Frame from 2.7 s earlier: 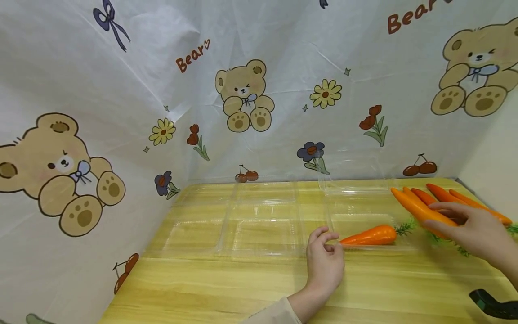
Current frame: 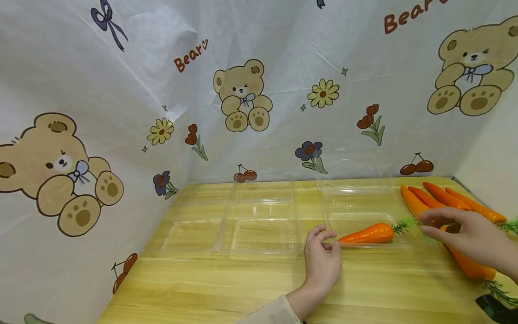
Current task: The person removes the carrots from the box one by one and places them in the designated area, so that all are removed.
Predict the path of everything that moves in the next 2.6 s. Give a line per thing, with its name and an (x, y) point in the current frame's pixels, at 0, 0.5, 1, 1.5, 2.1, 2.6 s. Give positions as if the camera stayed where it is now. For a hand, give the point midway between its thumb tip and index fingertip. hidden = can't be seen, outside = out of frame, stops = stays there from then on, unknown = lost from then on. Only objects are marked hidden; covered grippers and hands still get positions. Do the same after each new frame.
right hand: (422, 226) (399, 220) (384, 220) (381, 225) (381, 235) (381, 234)

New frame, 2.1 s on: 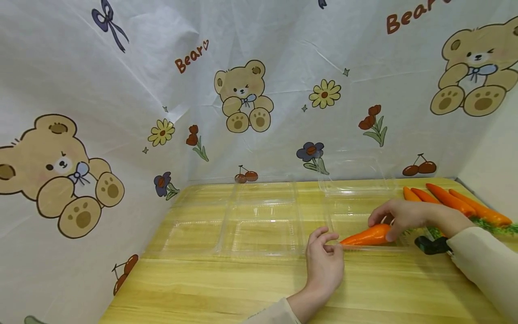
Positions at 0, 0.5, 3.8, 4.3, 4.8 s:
orange toy carrot with green leaves: (372, 236) (373, 236) hidden hidden (499, 254)

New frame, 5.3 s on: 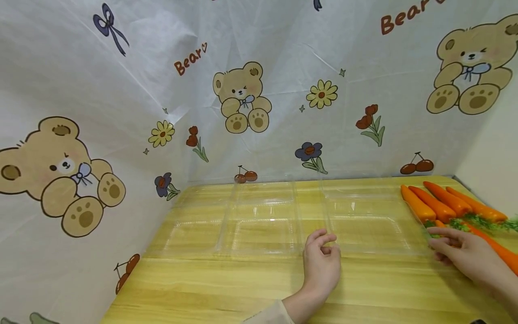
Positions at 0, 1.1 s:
clear plastic clamshell box: (369, 225) (345, 226)
left hand: (342, 245) (323, 243)
right hand: (434, 233) (412, 233)

